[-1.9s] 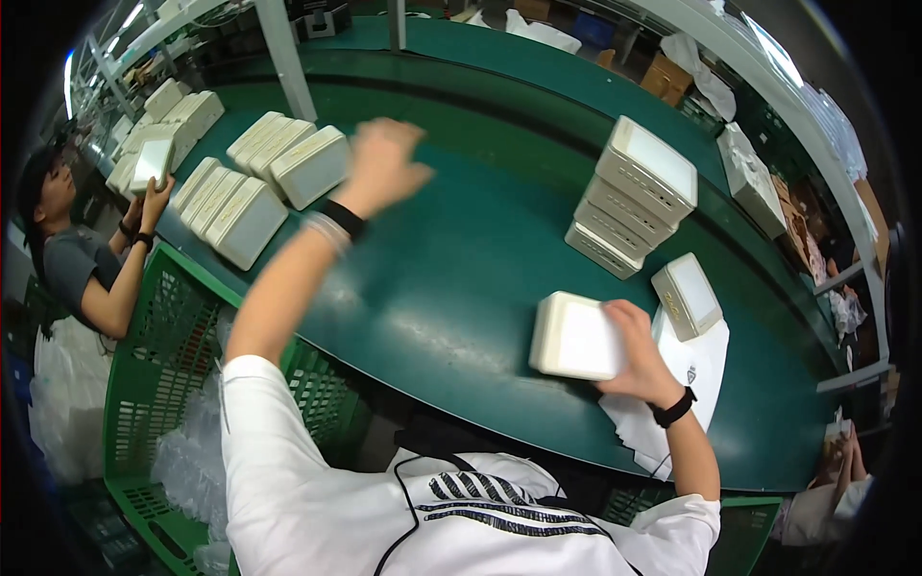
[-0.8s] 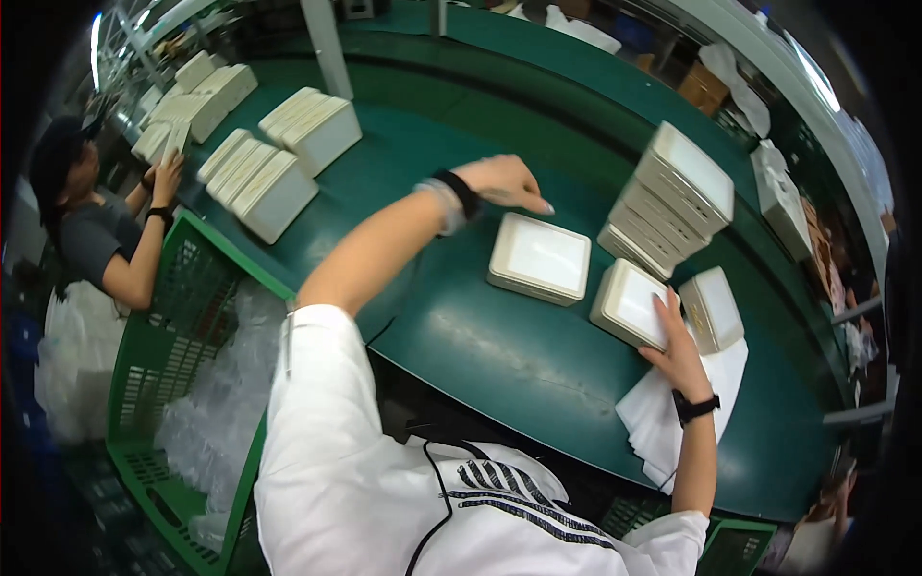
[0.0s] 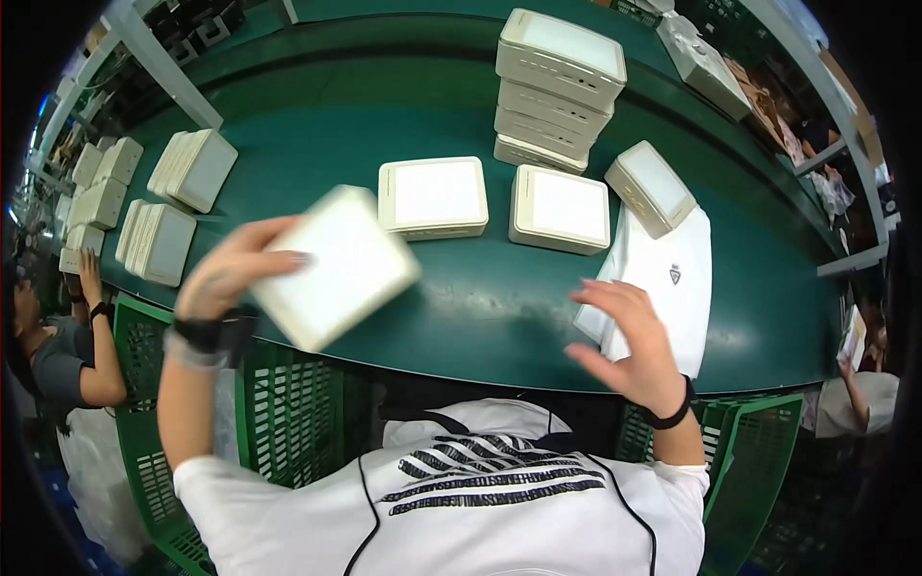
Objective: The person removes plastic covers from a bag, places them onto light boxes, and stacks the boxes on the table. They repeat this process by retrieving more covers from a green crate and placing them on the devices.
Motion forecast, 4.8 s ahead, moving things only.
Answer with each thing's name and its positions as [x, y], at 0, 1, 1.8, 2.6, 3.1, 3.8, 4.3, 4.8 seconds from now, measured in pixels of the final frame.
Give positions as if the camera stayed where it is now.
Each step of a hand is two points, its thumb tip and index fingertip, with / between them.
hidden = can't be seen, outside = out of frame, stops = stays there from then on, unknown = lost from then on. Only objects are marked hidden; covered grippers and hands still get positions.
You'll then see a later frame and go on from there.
cream light box: [334, 268] [562, 306] [561, 327] [563, 311] stops
cream light box: [203, 170] [221, 170] [426, 313] stops
stack of bagged clear covers: hidden hidden hidden [202, 468] [202, 468] [202, 468] [198, 446] [199, 436]
left hand: [308, 262]/[324, 230] [228, 180]/[202, 155] [212, 408]/[207, 371] [294, 436]/[253, 401] [212, 402]/[210, 406] [253, 426]/[219, 400] [244, 427]/[213, 397] [245, 418]/[211, 396]
right hand: [571, 365]/[571, 288] [584, 351]/[579, 278] [586, 381]/[586, 341] [375, 470]/[350, 443] [375, 458]/[353, 429] [378, 455]/[363, 429] [380, 458]/[369, 440] [378, 462]/[363, 437]

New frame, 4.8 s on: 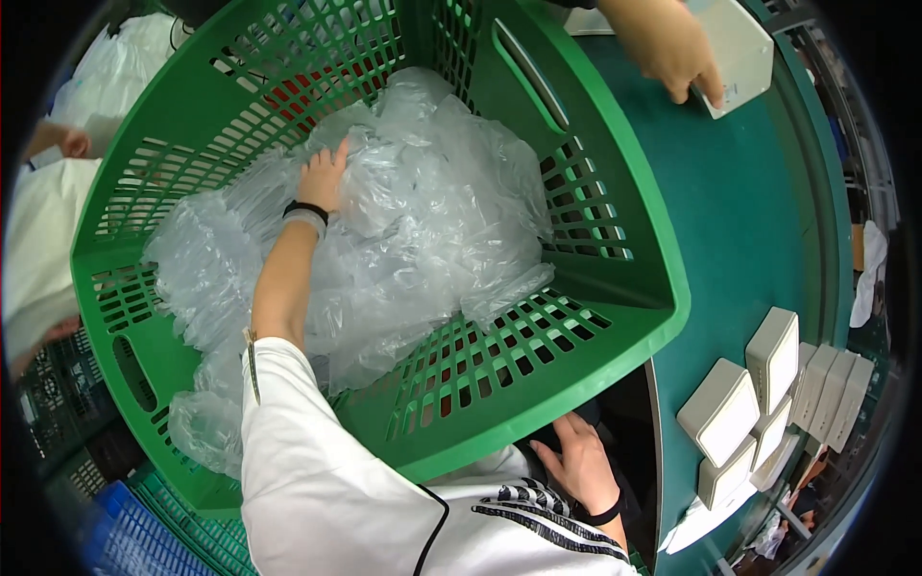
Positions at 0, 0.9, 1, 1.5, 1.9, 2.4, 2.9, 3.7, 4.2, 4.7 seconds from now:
stack of bagged clear covers: [295, 180] [163, 178] [121, 218] [884, 239] [844, 307] [838, 322] [833, 327] [821, 321] stops
clear plastic bag: hidden hidden hidden hidden hidden hidden [821, 292] [867, 332] [776, 494] [747, 418]
clear plastic cover: hidden hidden hidden hidden hidden hidden hidden [863, 334] [779, 496] [775, 425]
clear plastic cover: hidden hidden hidden hidden hidden hidden hidden [863, 334] [779, 496] [775, 425]
left hand: [346, 201]/[339, 142] [186, 232]/[105, 211] [127, 269]/[107, 234] [831, 126]/[811, 126] [819, 261]/[802, 260] [824, 285]/[802, 281] [832, 304]/[815, 242] [887, 305]/[866, 319] [767, 462]/[761, 452] [725, 439]/[743, 416]
right hand: [539, 446]/[550, 412] [565, 471]/[576, 431] [570, 481]/[580, 443] [632, 514]/[646, 474] [760, 492]/[776, 465] [755, 385]/[790, 341] [782, 422]/[794, 393] [768, 491]/[798, 457] [769, 571]/[831, 465] [681, 479]/[753, 404]

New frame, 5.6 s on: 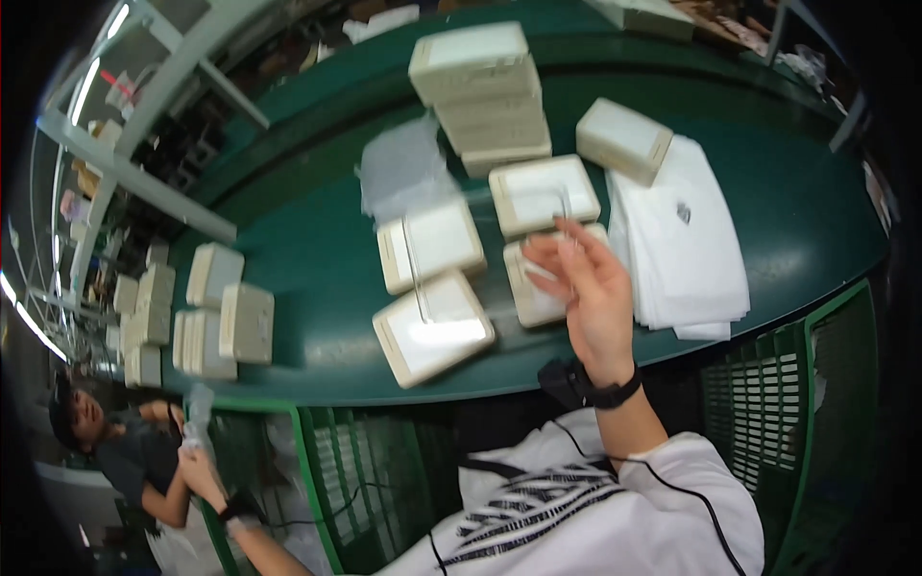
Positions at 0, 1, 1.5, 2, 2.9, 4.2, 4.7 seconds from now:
clear plastic cover: [490, 256] [376, 380] [423, 332] [435, 330] [428, 321] [436, 323] [432, 312]
clear plastic cover: [490, 256] [367, 387] [330, 401] [388, 412] [392, 398] [404, 400] [379, 403]
left hand: [184, 438]/[175, 429] [390, 466]/[281, 342] [279, 431]/[281, 320] [427, 455]/[388, 370] [419, 451]/[389, 356] [422, 447]/[404, 361] [411, 422]/[379, 329]
right hand: [564, 240]/[550, 217] [461, 438]/[438, 282] [483, 391]/[484, 262] [487, 378]/[478, 288] [484, 344]/[433, 260] [502, 345]/[445, 269] [493, 338]/[438, 264]

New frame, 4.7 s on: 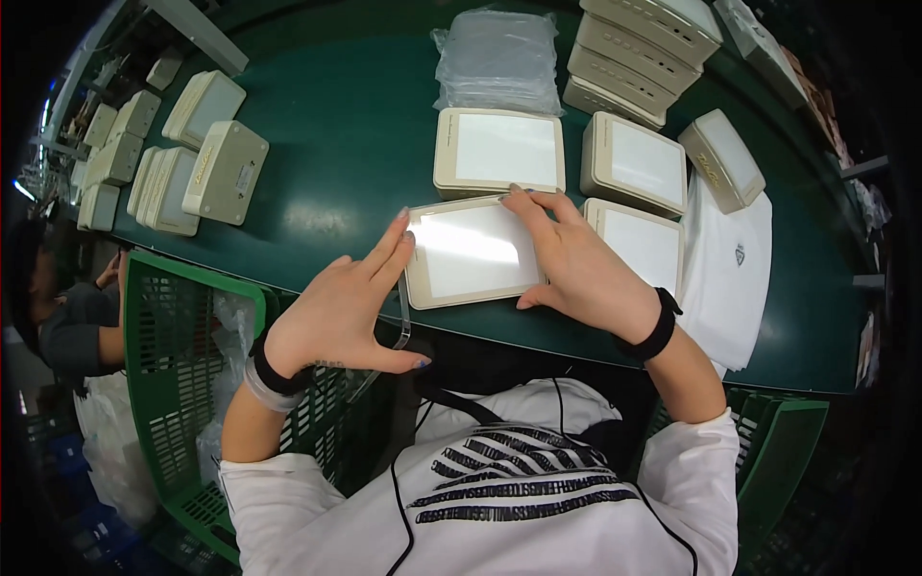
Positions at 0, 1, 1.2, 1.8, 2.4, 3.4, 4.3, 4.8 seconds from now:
cream light box: [635, 164] [635, 164] [635, 164] [635, 164] [635, 164] [635, 164] [635, 164] [759, 82]
cream light box: [498, 153] [498, 153] [498, 153] [498, 160] [499, 160] outside outside outside
clear plastic cover: [377, 334] [496, 153] [499, 153] [498, 156] [499, 156] outside outside outside
left hand: [411, 367]/[402, 244] [536, 218]/[547, 126] [536, 210]/[549, 121] [452, 202]/[441, 115] [436, 198]/[448, 107] outside [597, 94]/[589, 108] [688, 88]/[658, 14]
right hand: [529, 300]/[510, 198] [589, 220]/[584, 172] [580, 215]/[579, 168] [550, 208]/[551, 128] [557, 202]/[552, 119] [736, 7]/outside [687, 170]/[695, 151] [799, 159]/[812, 119]

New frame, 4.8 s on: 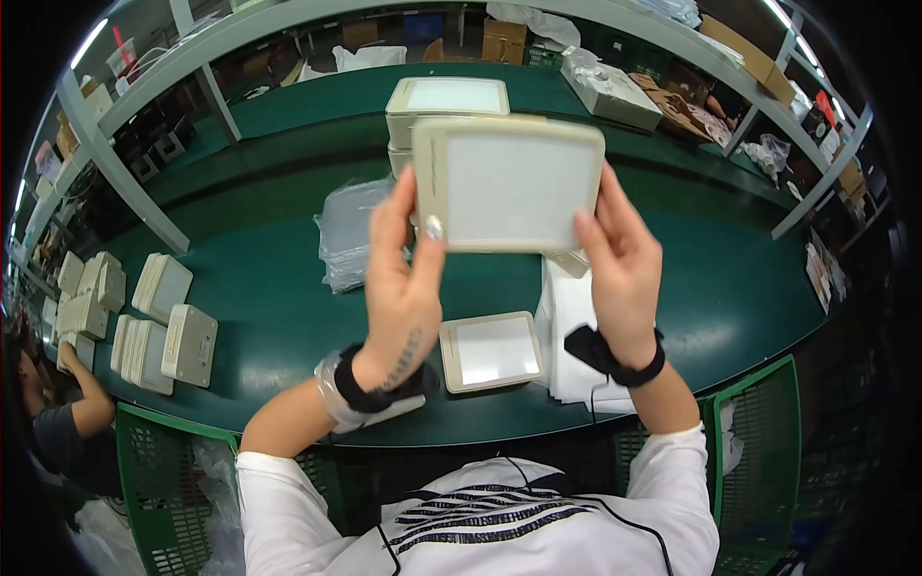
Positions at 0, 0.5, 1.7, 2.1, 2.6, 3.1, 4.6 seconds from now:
cream light box: [507, 184] [475, 191] [485, 284] [482, 291] stops
cream light box: [383, 400] [383, 400] [383, 400] [381, 388] [451, 71] [447, 79] hidden
clear plastic cover: [383, 399] [383, 399] [383, 399] [380, 384] [449, 52] [445, 60] hidden
left hand: [441, 236]/[415, 179] [387, 221]/[384, 173] [456, 283]/[456, 265] [381, 431]/[383, 350] [452, 91]/[482, 29] [362, 40]/[375, 40] [320, 378]/[339, 357]
right hand: [577, 219]/[594, 165] [559, 199]/[563, 159] [520, 283]/[530, 260] [526, 294]/[527, 248] [557, 348]/[547, 316] [568, 360]/[558, 331] outside

